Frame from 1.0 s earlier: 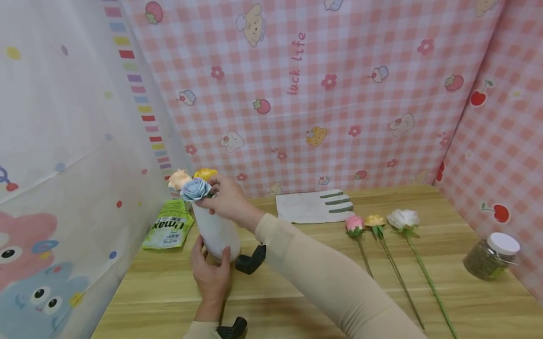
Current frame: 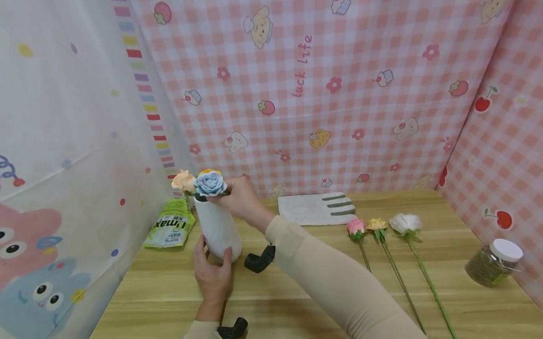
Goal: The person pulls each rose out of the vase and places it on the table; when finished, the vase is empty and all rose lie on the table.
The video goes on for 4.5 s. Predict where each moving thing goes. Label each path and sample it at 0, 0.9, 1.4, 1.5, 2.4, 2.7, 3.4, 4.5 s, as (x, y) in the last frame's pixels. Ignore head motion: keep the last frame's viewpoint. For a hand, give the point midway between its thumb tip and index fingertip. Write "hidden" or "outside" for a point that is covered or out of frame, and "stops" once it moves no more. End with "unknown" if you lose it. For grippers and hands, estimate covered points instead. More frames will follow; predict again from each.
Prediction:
light blue rose: (210, 185) (226, 169) (247, 159) (254, 157) (356, 168) (360, 186) (332, 210) (335, 228)
right hand: (211, 194) (219, 179) (235, 168) (241, 164) (331, 174) (344, 198) (333, 221) (331, 242)

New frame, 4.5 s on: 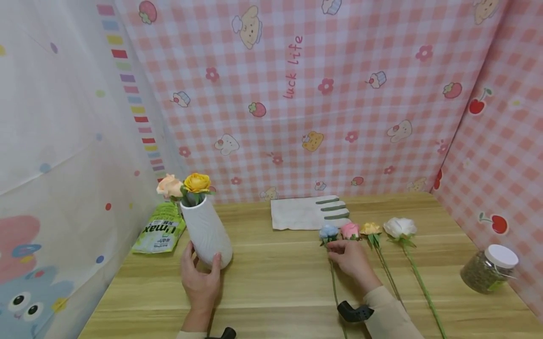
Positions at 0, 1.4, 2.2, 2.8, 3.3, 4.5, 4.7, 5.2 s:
yellow rose: (197, 183) (197, 183) (197, 183) (197, 183) (197, 183) (198, 182) (196, 177) (185, 177)
right hand: (324, 247) (323, 246) (327, 244) (320, 223) (253, 201) (200, 179) (201, 176) (196, 180)

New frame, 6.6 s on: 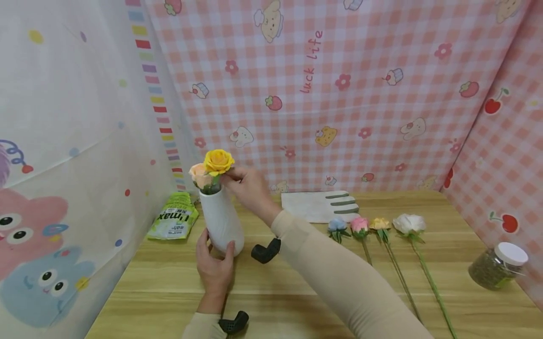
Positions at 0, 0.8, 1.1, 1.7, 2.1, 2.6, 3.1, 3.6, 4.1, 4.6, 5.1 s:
yellow rose: (219, 162) (226, 163) (225, 165) (227, 163) (237, 151) (274, 136) (359, 150) (365, 198) (336, 212) (315, 215) (319, 223)
right hand: (220, 176) (223, 175) (223, 178) (221, 175) (229, 167) (258, 149) (331, 159) (344, 210) (322, 225) (318, 233) (314, 242)

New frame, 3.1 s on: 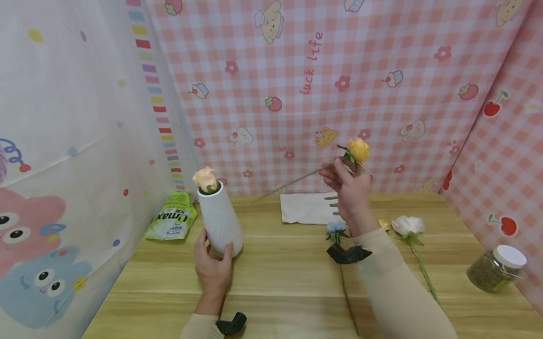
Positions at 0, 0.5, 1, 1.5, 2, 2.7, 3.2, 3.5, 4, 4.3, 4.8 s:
yellow rose: (358, 151) (365, 200) (335, 213) (314, 216) (318, 224) (318, 225) (318, 225) (313, 224) stops
right hand: (330, 160) (344, 212) (321, 226) (317, 234) (313, 243) (313, 246) (313, 244) (315, 242) (304, 225) (270, 208) (223, 190)

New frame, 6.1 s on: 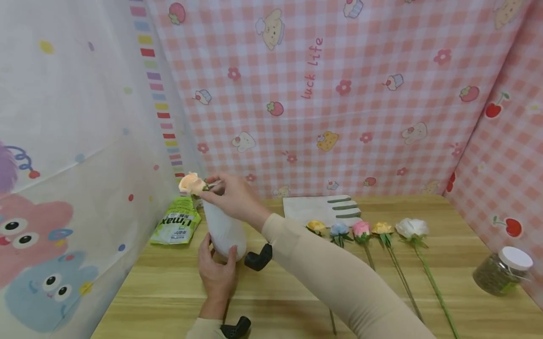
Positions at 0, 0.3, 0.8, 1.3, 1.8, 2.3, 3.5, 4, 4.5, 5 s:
peach rose: (192, 185) (189, 188) (193, 188) (201, 182) (204, 183) (210, 174) (307, 126) (349, 154) (316, 206) (295, 226)
right hand: (205, 188) (205, 192) (207, 196) (211, 191) (211, 196) (216, 191) (285, 143) (331, 169) (312, 227) (294, 245)

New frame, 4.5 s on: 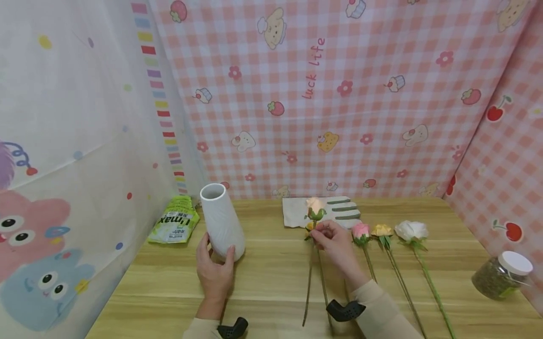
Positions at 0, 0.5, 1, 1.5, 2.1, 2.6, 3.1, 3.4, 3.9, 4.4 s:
peach rose: (316, 207) (294, 227) (298, 233) (289, 234) (283, 236) (288, 235) (292, 236) (296, 234) stops
right hand: (311, 228) (293, 246) (293, 253) (293, 254) (288, 261) (292, 263) stops

